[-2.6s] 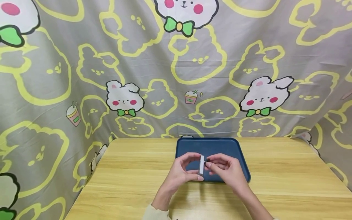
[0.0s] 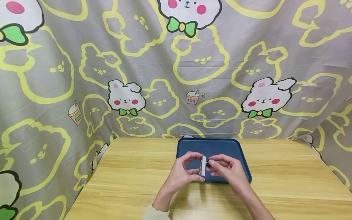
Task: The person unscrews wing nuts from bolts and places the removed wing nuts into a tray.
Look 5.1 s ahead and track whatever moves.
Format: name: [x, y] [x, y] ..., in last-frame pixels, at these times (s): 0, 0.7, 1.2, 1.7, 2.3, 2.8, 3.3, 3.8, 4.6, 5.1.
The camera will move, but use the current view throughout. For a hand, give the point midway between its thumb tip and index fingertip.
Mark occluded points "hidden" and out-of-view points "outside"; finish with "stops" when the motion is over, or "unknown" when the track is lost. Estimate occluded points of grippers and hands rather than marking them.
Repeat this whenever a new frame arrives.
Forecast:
right hand: [211, 161] [209, 164] [208, 168] [208, 167] [211, 160] [210, 163] [208, 165] [209, 167] [211, 159] [210, 162]

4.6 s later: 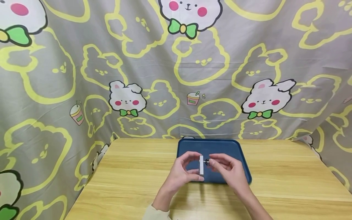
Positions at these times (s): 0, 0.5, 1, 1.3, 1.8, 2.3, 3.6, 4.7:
right hand: [211, 159] [211, 163] [210, 164] [209, 166] [209, 168] [211, 159] [210, 164] [208, 168]

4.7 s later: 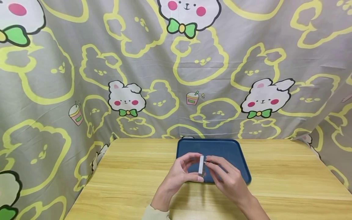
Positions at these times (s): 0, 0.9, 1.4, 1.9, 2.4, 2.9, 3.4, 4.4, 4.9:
right hand: [208, 168] [210, 160] [210, 163] [208, 165] [207, 166] [208, 167] [207, 164] stops

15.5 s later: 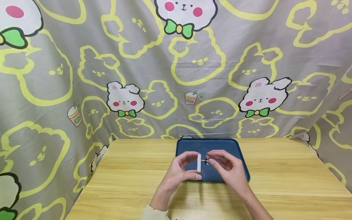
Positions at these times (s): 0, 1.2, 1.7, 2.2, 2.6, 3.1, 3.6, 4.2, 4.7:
right hand: [210, 159] [208, 163] [207, 164] [207, 166] [207, 167] [208, 161] [210, 160] [209, 163] [208, 164]

